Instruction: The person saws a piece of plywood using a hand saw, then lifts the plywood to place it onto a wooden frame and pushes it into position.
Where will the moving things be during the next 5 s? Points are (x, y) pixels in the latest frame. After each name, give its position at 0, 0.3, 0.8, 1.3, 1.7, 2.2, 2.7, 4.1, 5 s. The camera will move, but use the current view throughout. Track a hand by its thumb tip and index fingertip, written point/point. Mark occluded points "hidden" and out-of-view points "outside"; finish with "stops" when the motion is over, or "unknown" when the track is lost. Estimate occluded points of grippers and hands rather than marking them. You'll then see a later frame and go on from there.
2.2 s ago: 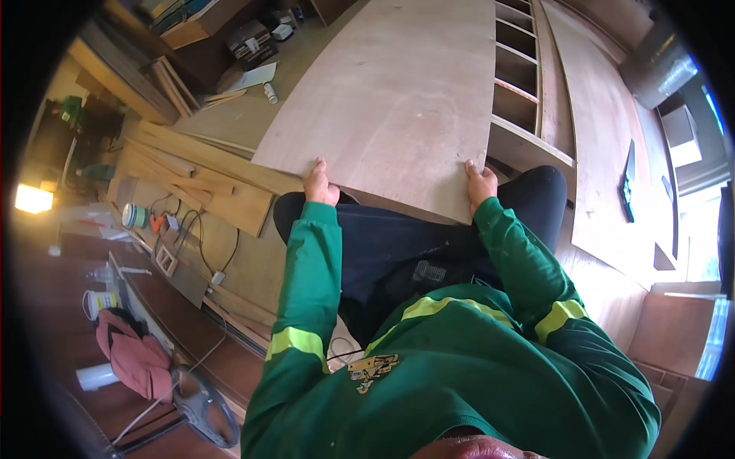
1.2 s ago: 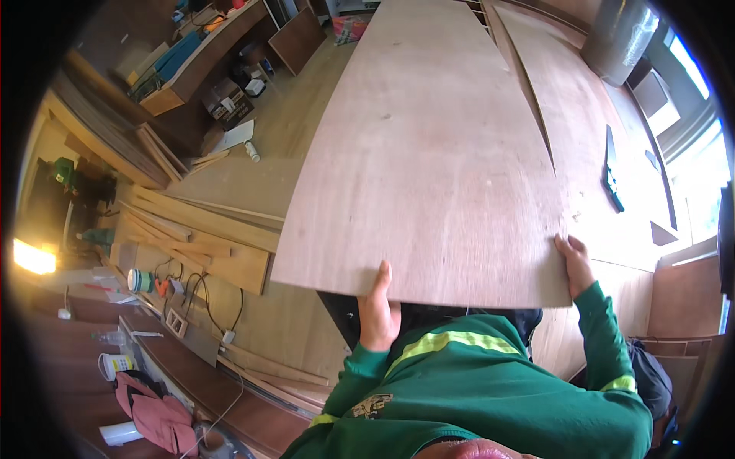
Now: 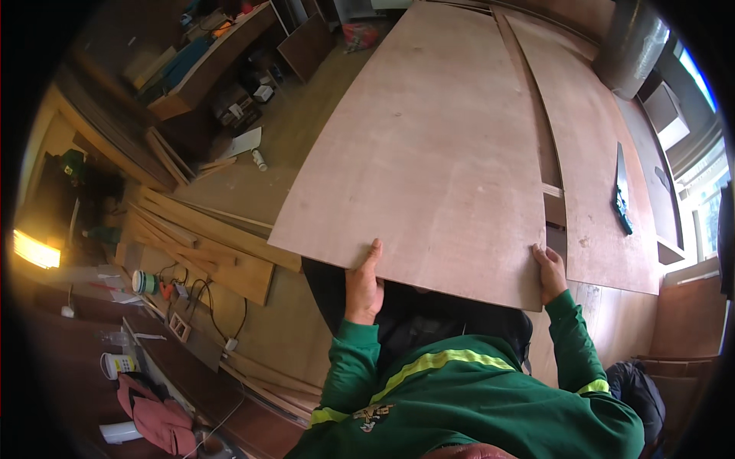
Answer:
large rectangular plywood sheet: (441, 115) (425, 115) (435, 129) (458, 104) (454, 105) (447, 110) (443, 102) (445, 54) (455, 64)
left hand: (379, 244)/(374, 235) (353, 249)/(368, 239) (302, 265)/(319, 255) (267, 229)/(286, 210) (268, 215)/(281, 207) (273, 209)/(279, 206) (274, 184)/(281, 180) (338, 90)/(343, 97) (367, 133)/(370, 138)
right hand: (536, 245)/(529, 249) (528, 243)/(522, 242) (536, 245)/(530, 242) (551, 258)/(544, 261) (548, 257)/(541, 261) (536, 255)/(529, 259) (529, 245)/(522, 249) (547, 139)/(542, 145) (526, 163)/(526, 175)

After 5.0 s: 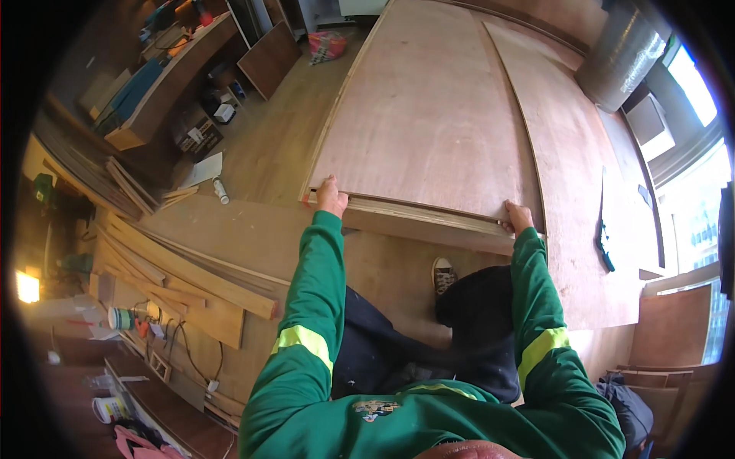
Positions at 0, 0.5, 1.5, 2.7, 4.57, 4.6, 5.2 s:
large rectangular plywood sheet: (427, 86) (436, 92) (432, 107) (422, 131) (443, 100) (437, 99) (393, 120)
left hand: (327, 171)/(331, 174) (319, 183)/(324, 189) (304, 182)/(306, 191) (330, 184)/(327, 200) (321, 169)/(289, 181) (320, 169)/(291, 177) (336, 182)/(315, 199)
right hand: (505, 198)/(503, 211) (493, 204)/(503, 212) (477, 206)/(489, 210) (491, 207)/(506, 214) (441, 237)/(450, 232) (438, 235)/(448, 229) (427, 200)/(432, 196)

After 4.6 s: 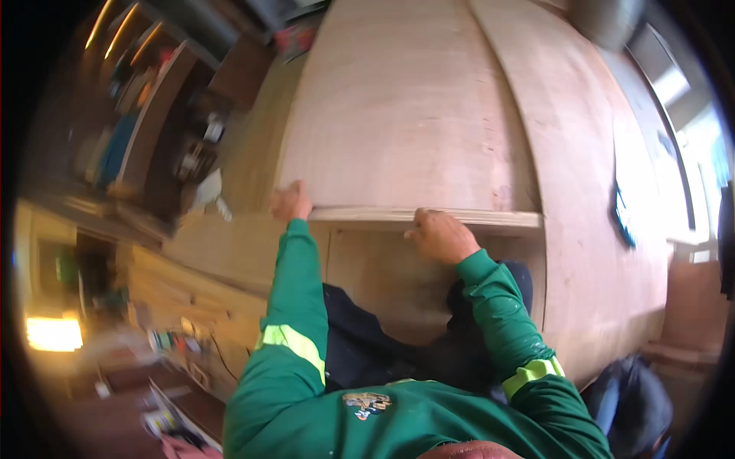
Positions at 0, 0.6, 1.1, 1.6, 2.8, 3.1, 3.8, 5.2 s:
large rectangular plywood sheet: (396, 75) (397, 88) (385, 68) (396, 76) (388, 110) (382, 139) (394, 140) (389, 92)
left hand: (289, 182)/(266, 194) (302, 194)/(292, 210) (303, 194)/(289, 211) (304, 196)/(289, 212) (288, 199)/(292, 202) (270, 202)/(283, 207) (252, 213)/(269, 203) (257, 215)/(264, 215)
right hand: (405, 237)/(418, 227) (392, 198)/(397, 191) (294, 150)/(297, 132) (296, 165)/(306, 138) (359, 297)/(363, 286) (354, 310)/(355, 305) (331, 323)/(337, 320) (332, 319)/(337, 318)

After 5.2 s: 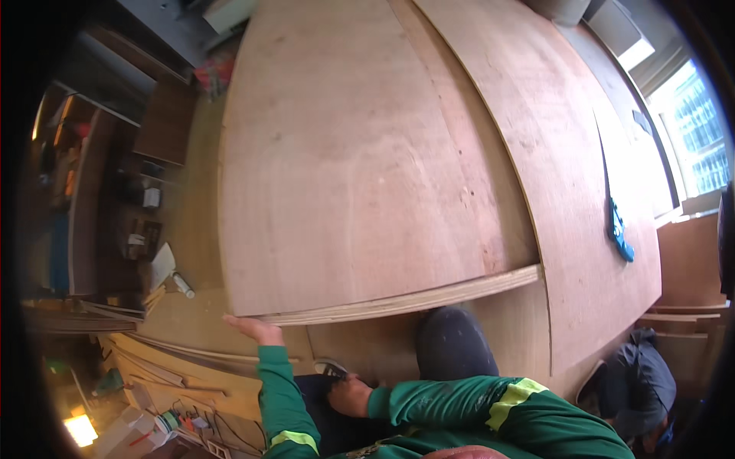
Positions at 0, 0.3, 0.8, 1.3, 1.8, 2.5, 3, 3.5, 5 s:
large rectangular plywood sheet: (335, 126) (322, 102) (320, 98) (335, 131) (326, 100) stops
left hand: (222, 316)/(229, 306) (224, 315)/(236, 310) (228, 309)/(244, 305) (239, 326)/(253, 311) (229, 309)/(242, 309) (248, 352)/(250, 353) (192, 418)/(202, 423) (151, 321)/(162, 318) (157, 203)/(169, 203)
right hand: (335, 400)/(339, 396) (342, 400)/(345, 395) (350, 386)/(350, 381) (356, 386)/(352, 378) (343, 392)/(344, 387) (349, 398)/(351, 391) (428, 405)/(426, 409) (377, 366)/(375, 372) (225, 401)/(224, 398)

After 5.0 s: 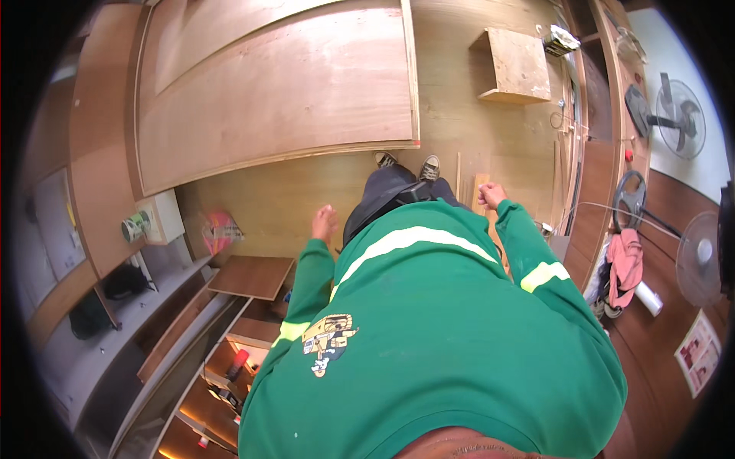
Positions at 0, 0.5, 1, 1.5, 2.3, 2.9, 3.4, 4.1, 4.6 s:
left hand: (328, 207)/(329, 206) (325, 255)/(325, 250) (255, 239)/(257, 237) (274, 234)/(279, 231) (186, 188)/(193, 187) (197, 164)/(206, 175) (194, 164)/(199, 166) (158, 166)/(155, 174) (161, 162)/(157, 170)
right hand: (479, 185)/(477, 190) (456, 195)/(455, 199) (403, 177)/(405, 182) (331, 143)/(338, 145) (253, 111)/(264, 111) (212, 157)/(222, 158) (199, 158)/(209, 158) (184, 154)/(195, 154) (186, 164)/(196, 165)

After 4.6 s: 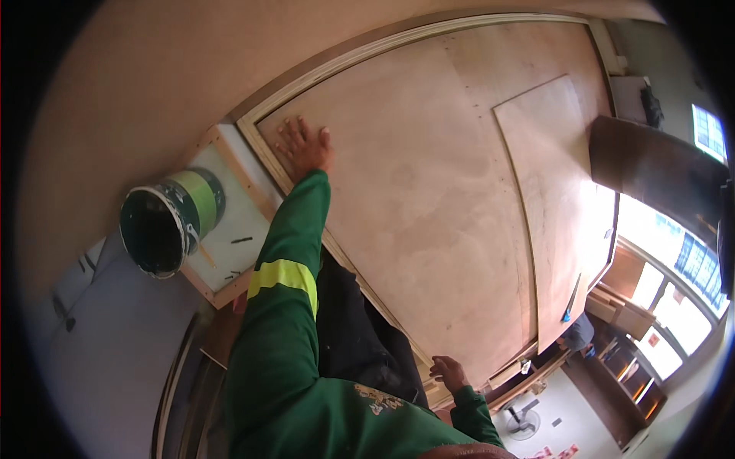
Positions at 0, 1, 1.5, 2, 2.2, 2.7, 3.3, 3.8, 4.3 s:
left hand: (326, 130)/(298, 115) (288, 286)/(277, 266) (343, 263)/(338, 248) (348, 249)/(340, 245) (355, 267)/(349, 257) (381, 293)/(374, 284) (389, 338)/(392, 329) (401, 349)/(399, 343) (461, 357)/(459, 352)
right hand: (437, 360)/(432, 360) (393, 383)/(387, 378) (346, 388)/(341, 386) (310, 368)/(305, 362) (288, 361)/(283, 353) (309, 371)/(308, 366) (317, 388)/(314, 385) (316, 389)/(314, 385) (377, 402)/(374, 397)

